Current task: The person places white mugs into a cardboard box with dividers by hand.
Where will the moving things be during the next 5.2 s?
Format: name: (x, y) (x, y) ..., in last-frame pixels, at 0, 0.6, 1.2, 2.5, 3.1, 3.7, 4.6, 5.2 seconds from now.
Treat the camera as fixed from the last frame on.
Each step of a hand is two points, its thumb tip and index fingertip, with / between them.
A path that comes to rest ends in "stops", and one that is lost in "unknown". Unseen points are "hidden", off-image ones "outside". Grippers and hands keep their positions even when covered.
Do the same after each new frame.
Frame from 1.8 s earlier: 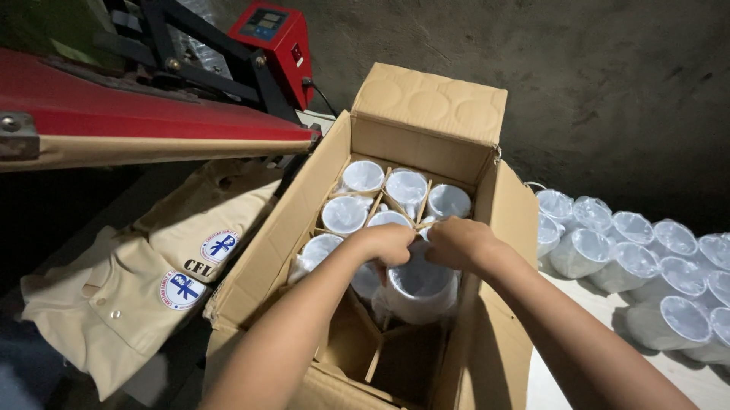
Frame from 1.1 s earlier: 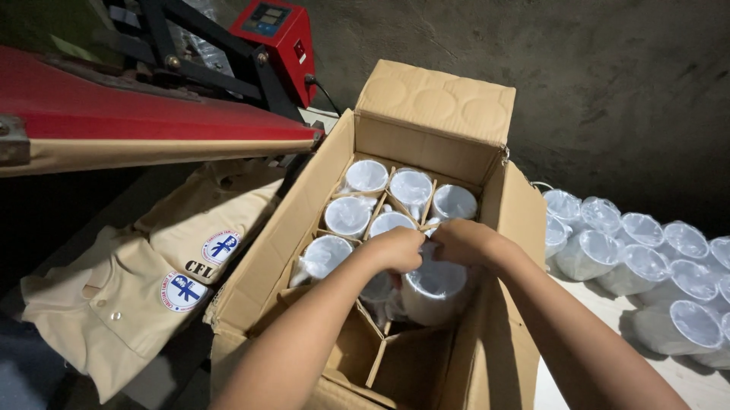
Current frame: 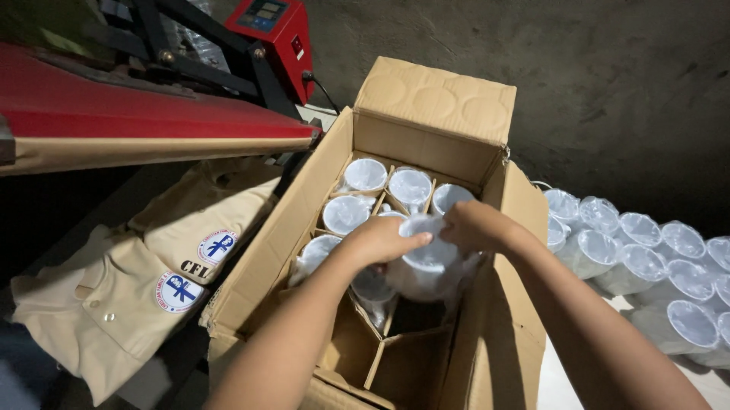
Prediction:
white mug in plastic wrap: (429, 260) (426, 254) (424, 270) (433, 307) (431, 311) (423, 311) (432, 308) hidden
left hand: (427, 240)/(406, 244) (398, 222)/(408, 207) (413, 255)/(407, 237) (417, 278)/(418, 278) (414, 277)/(416, 279) (403, 284)/(406, 283) (437, 320)/(438, 315) (630, 286)/(612, 282)
right hand: (443, 237)/(454, 234) (436, 239)/(457, 236) (453, 254)/(460, 250) (448, 280)/(447, 274) (449, 284)/(446, 279) (437, 285)/(436, 280) (418, 272)/(425, 273) (663, 295)/(670, 283)

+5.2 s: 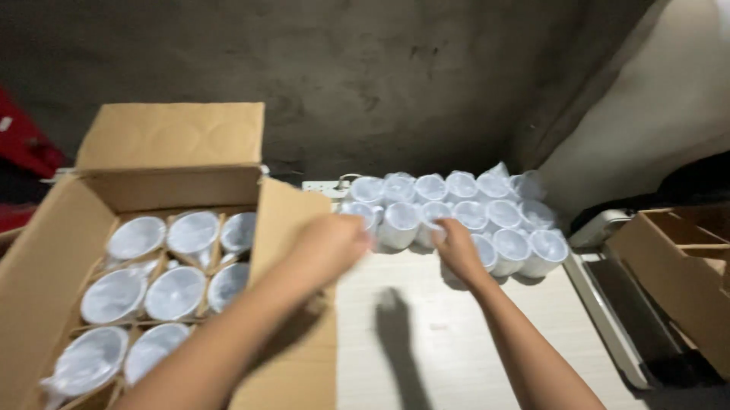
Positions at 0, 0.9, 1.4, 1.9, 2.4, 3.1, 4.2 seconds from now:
white mug in plastic wrap: (476, 255) (483, 257) (475, 257) (349, 194) (123, 338) outside outside
left hand: (367, 247)/(360, 248) (474, 261)/(464, 252) (467, 263)/(449, 243) (342, 217)/(298, 173) (99, 339)/(89, 302) outside outside
right hand: (431, 234)/(434, 223) (486, 267)/(479, 267) (477, 272)/(469, 263) (363, 224)/(354, 205) (139, 344)/(124, 313) outside/(64, 359) outside

